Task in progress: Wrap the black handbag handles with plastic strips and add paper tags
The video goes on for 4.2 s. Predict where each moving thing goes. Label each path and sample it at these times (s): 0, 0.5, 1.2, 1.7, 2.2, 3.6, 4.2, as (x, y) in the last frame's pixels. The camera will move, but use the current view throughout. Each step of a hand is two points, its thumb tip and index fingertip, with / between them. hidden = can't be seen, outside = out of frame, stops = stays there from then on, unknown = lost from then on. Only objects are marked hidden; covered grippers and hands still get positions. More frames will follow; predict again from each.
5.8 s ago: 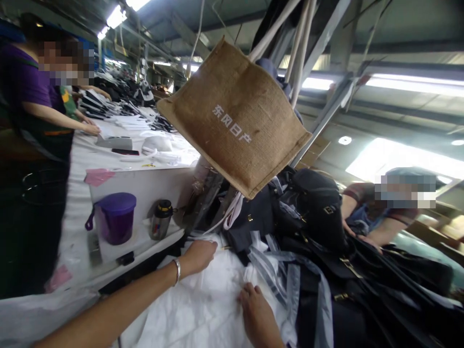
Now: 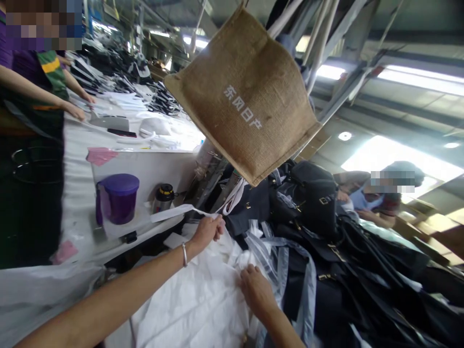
bunch of white wrapping strips: (174, 211) (179, 226) (187, 247) (193, 242) (195, 239) (242, 251) (371, 307)
right hand: (243, 281)/(241, 282) (242, 281)/(240, 279) (232, 243)/(227, 243) (233, 245)/(228, 247) (243, 273)/(239, 248) outside/(243, 273) outside/(299, 346)

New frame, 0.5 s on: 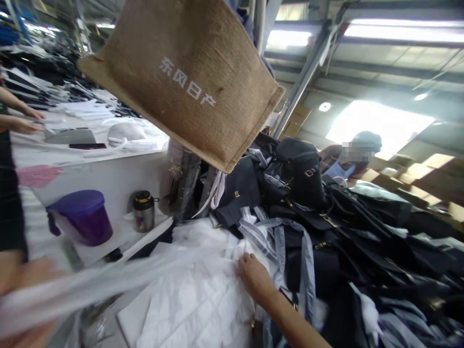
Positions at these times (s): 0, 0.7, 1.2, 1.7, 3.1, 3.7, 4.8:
bunch of white wrapping strips: (162, 232) (176, 251) (183, 244) (184, 241) (211, 241) (360, 274) (371, 270)
right hand: (241, 271)/(239, 269) (225, 236)/(220, 237) (225, 238)/(221, 241) (242, 262)/(234, 239) outside/(224, 270) (323, 345)/(292, 332) (346, 250)/(341, 256)

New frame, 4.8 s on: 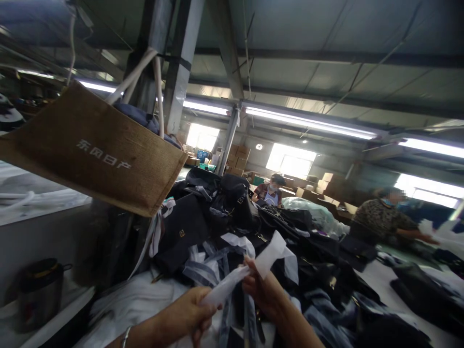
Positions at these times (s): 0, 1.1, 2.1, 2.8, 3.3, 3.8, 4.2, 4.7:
bunch of white wrapping strips: (250, 268) (258, 260) (257, 270) (268, 215) (265, 198) (259, 175) (259, 175) hidden
black handbag with plastic-wrapped straps: (208, 303) (208, 303) (208, 303) (208, 303) (208, 303) (208, 303) (208, 303) outside
left hand: (222, 307)/(220, 310) (212, 292)/(223, 270) (207, 307)/(217, 292) (223, 265)/(220, 239) unknown
right hand: (246, 259)/(247, 266) (276, 253)/(281, 247) (274, 257)/(275, 255) (287, 205)/(292, 203) (291, 202)/(292, 202) (276, 226)/(276, 221) outside outside

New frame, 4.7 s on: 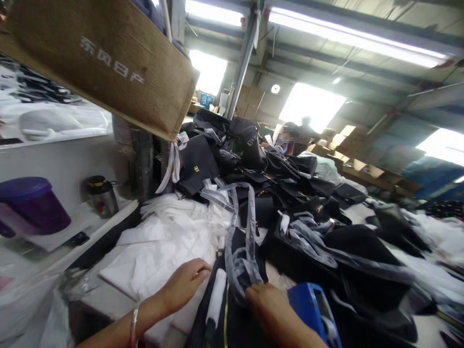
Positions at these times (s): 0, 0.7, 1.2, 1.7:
black handbag with plastic-wrapped straps: (236, 319) (242, 307) (240, 306) (248, 283)
left hand: (208, 269)/(213, 275) (247, 223)/(248, 230) (256, 229)/(254, 235) (272, 239)/(267, 243)
right hand: (255, 303)/(251, 306) (261, 242)/(257, 240) (258, 265)/(251, 265) (271, 232)/(265, 233)

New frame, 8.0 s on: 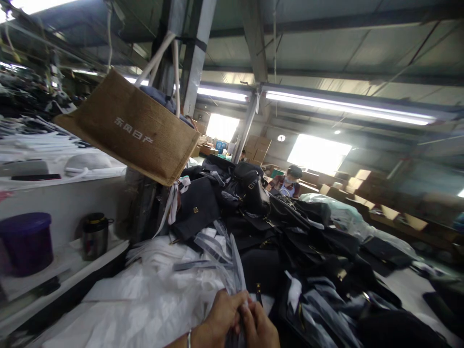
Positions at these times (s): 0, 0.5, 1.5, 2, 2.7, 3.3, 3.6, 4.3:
black handbag with plastic-wrapped straps: (236, 336) outside outside outside outside outside outside outside
left hand: (248, 291)/(248, 309) (234, 264)/(239, 270) (206, 270)/(209, 274) (205, 267)/(208, 270) outside outside outside (213, 242)/(217, 256)

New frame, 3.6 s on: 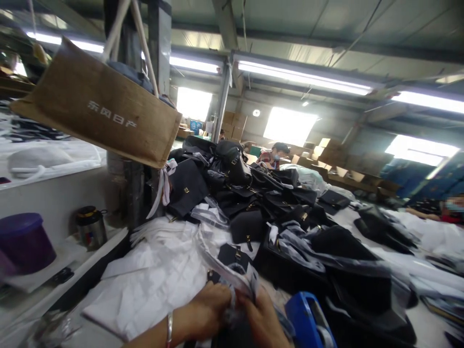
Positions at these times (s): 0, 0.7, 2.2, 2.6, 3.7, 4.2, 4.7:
black handbag with plastic-wrapped straps: (233, 319) (214, 282) (225, 293) (238, 321) (241, 322) (253, 297) (389, 302)
left hand: (232, 320)/(236, 305) (213, 203)/(217, 212) (202, 243)/(201, 250) (237, 230)/(251, 236) (203, 314)/(198, 321) unknown
right hand: (244, 293)/(240, 289) (216, 252)/(208, 253) (214, 287)/(217, 291) (249, 227)/(249, 225) (279, 335)/(279, 334) (331, 331)/(313, 313) (437, 293)/(433, 283)

